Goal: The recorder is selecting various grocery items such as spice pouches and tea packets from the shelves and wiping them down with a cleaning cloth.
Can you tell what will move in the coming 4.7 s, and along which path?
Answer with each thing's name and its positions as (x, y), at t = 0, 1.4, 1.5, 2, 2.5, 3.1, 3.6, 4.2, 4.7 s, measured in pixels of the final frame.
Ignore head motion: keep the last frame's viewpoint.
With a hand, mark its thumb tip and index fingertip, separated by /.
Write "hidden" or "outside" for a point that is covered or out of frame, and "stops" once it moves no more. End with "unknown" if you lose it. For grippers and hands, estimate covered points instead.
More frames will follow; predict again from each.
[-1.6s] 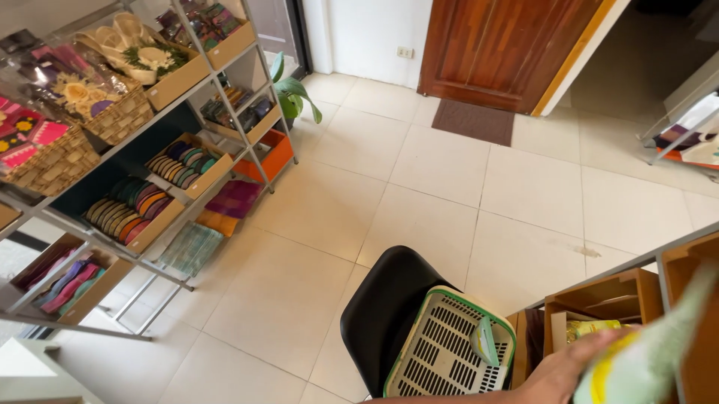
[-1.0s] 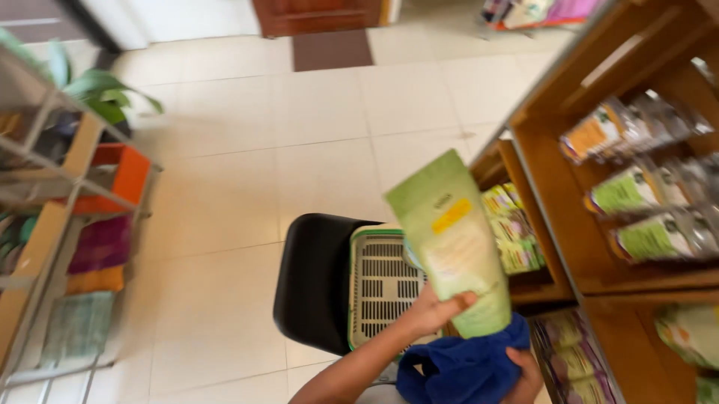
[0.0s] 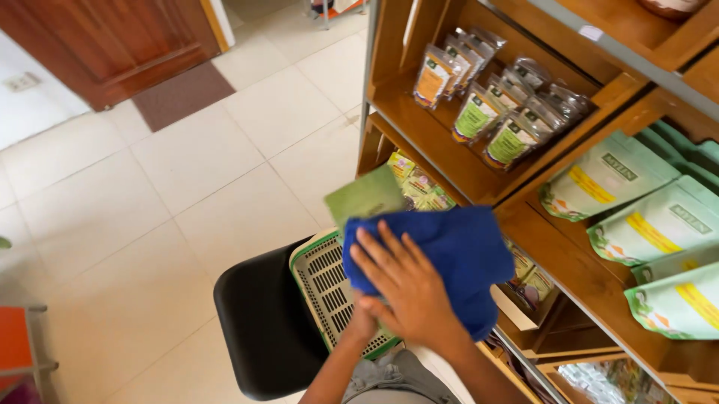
blue cleaning cloth: (449, 258) (440, 319) (424, 323) (438, 347) outside (653, 401) (586, 381) (481, 285) (479, 257)
green Mylin turmeric pouch: (368, 208) (361, 308) (365, 311) (339, 294) (323, 283) (308, 289) stops
green Mylin turmeric pouch: (680, 305) (680, 305) (680, 305) (680, 305) outside (670, 314) (596, 305) (461, 238) (467, 268)
left hand: (355, 277)/(386, 257) (358, 318)/(357, 301) (353, 315)/(354, 305) (326, 294)/(335, 288) (311, 295)/(311, 289) (415, 310)/(391, 245) outside/(473, 232) (417, 294)/(424, 280) (391, 278)/(422, 272)
right hand: (360, 298)/(355, 246) (391, 308)/(384, 299) (382, 311)/(376, 303) (433, 308)/(435, 303) (713, 342)/outside (700, 356)/outside (601, 361)/(618, 350) (401, 320)/(413, 278) (456, 265)/(479, 229)

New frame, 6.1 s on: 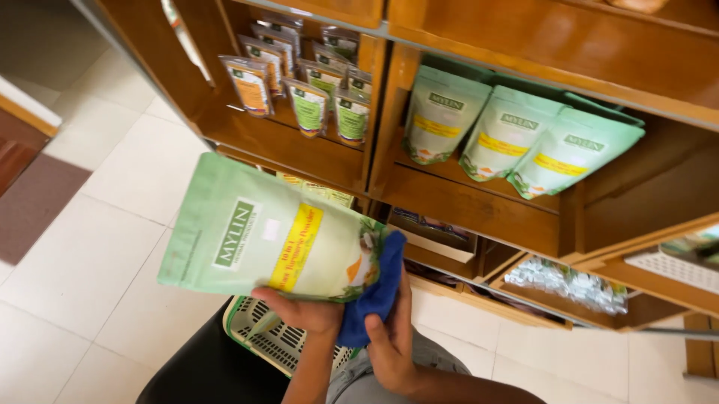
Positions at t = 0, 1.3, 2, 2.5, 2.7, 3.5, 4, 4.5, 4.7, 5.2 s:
blue cleaning cloth: (376, 292) (357, 315) (390, 293) (404, 305) (410, 281) (364, 323) (406, 335) (425, 339) (445, 349) (438, 349)
green Mylin turmeric pouch: (275, 236) (213, 268) (334, 277) (336, 282) (339, 297) (319, 306) (358, 296) (332, 308) (324, 325) (310, 334)
left hand: (257, 291)/(274, 240) (203, 312)/(223, 260) (310, 298)/(338, 273) (304, 290)/(331, 272) (303, 300)/(320, 292) (312, 284)/(326, 284) (341, 303)/(332, 295) (326, 321)/(323, 320) (316, 333)/(313, 328) (303, 350)/(298, 349)
right hand: (372, 314)/(395, 262) (364, 335)/(366, 300) (377, 288)/(384, 231) (409, 267)/(398, 254) (427, 237)/(396, 227) (356, 368)/(347, 294) (383, 313)/(387, 295) (412, 324)/(419, 314) (433, 334)/(442, 325) (428, 335)/(436, 322)

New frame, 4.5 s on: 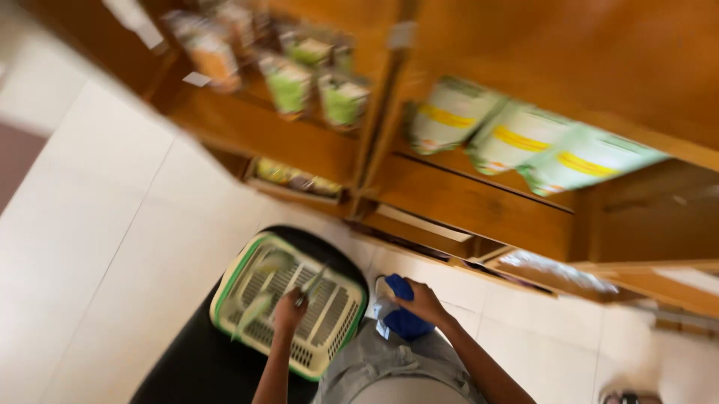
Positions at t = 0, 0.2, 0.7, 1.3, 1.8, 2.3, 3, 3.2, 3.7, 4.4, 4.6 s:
blue cleaning cloth: (404, 312) (424, 321) (417, 320) (405, 309) (407, 282) (403, 287) (493, 240) (460, 261) (458, 262) (364, 291) (392, 294)
green Mylin turmeric pouch: (311, 284) (304, 298) (290, 307) (289, 302) (281, 314) stops
green Mylin turmeric pouch: (449, 116) (449, 116) (449, 116) (449, 116) (449, 116) (417, 141) (438, 259) (464, 320) (416, 278) (317, 295) (354, 284)
left hand: (306, 296)/(303, 294) (296, 306)/(293, 300) (284, 322)/(278, 320) (300, 303)/(278, 295) (410, 171)/(398, 146) (420, 97)/(417, 75) (438, 201)/(436, 173) (446, 246)/(445, 226) (432, 250)/(418, 226) (310, 233)/(327, 212) (293, 225)/(325, 218)
right hand: (392, 299)/(399, 288) (413, 307)/(421, 297) (407, 307)/(415, 294) (402, 291)/(405, 279) (410, 277)/(416, 250) (416, 282)/(426, 261) (524, 273)/(514, 225) (428, 295)/(447, 251) (439, 240)/(466, 226) (367, 366)/(342, 270) (387, 340)/(384, 275)

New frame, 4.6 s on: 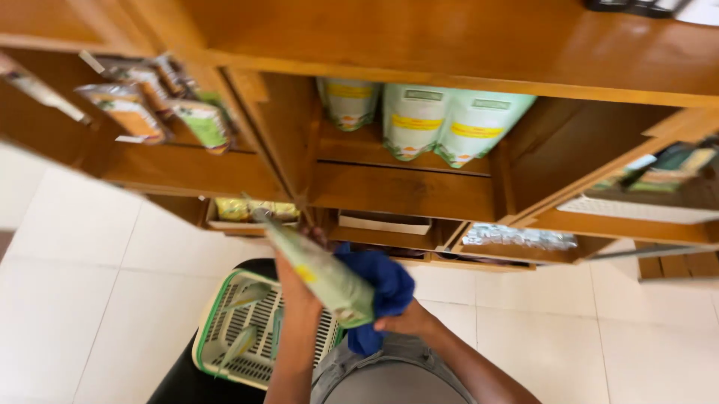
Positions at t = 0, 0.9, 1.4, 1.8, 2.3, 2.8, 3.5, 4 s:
blue cleaning cloth: (376, 290) (433, 276) (410, 316) (392, 309) (412, 238) (438, 233) (381, 277) (427, 306)
green Mylin turmeric pouch: (320, 273) (321, 226) (314, 222) (318, 209) (376, 233) (377, 266) (307, 306) (317, 307)
left hand: (274, 242)/(303, 232) (311, 247)/(334, 220) (307, 245)/(329, 218) (310, 232)/(335, 209) (376, 274)/(382, 237) (369, 290)/(380, 250) (312, 320)/(310, 317) (310, 316)/(309, 314)
right hand: (378, 333)/(367, 274) (435, 291)/(431, 256) (415, 306)/(403, 287) (397, 283)/(383, 281) (400, 294)/(405, 233) (424, 238)/(434, 220) (382, 261)/(383, 256) (433, 277)/(433, 278)

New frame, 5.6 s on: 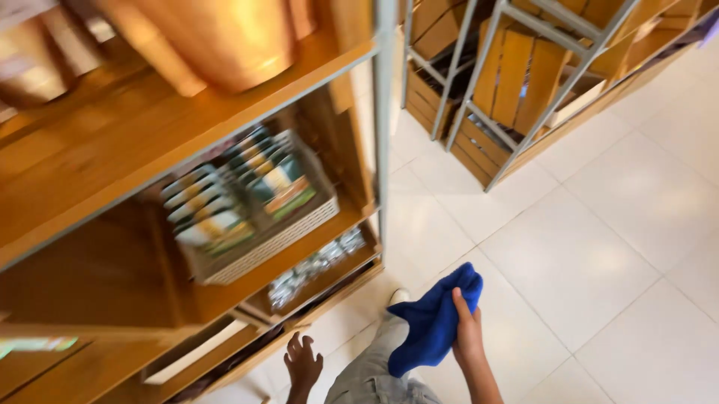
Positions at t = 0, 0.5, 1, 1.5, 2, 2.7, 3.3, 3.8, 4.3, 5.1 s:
blue cleaning cloth: (434, 320) (436, 194) (440, 147) (362, 79) (277, 67) (177, 106) (76, 133) (99, 166) (117, 162) (57, 239)
right hand: (457, 290)/(447, 291) (443, 176)/(436, 188) (446, 119)/(439, 125) (360, 53)/(354, 63) (266, 41)/(262, 52) (157, 89)/(156, 99) (44, 126)/(44, 140) (87, 166)/(94, 179) (101, 167)/(116, 181) (39, 268)/(0, 297)

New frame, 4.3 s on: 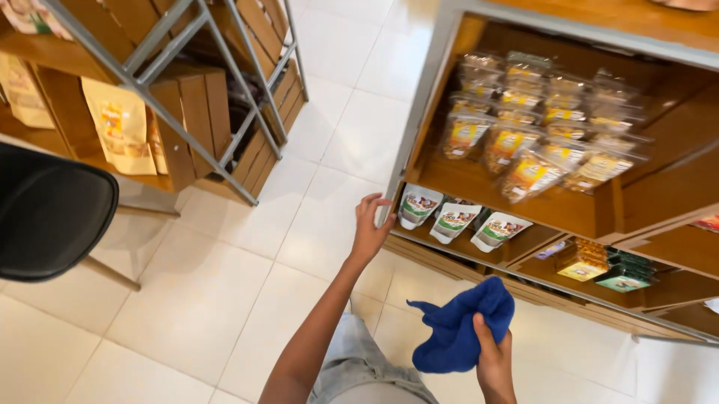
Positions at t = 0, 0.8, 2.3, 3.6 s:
blue cleaning cloth: (461, 328) (546, 285) (559, 258) (559, 266)
clear snack packet with yellow label: (531, 176) (531, 176) (641, 180) (582, 164)
left hand: (390, 214)/(385, 202) (369, 269)/(370, 266) (542, 223)/(522, 182) (501, 184)/(493, 171)
right hand: (478, 315)/(470, 305) (557, 238)/(593, 232) (563, 219)/(562, 205) (586, 233)/(576, 217)

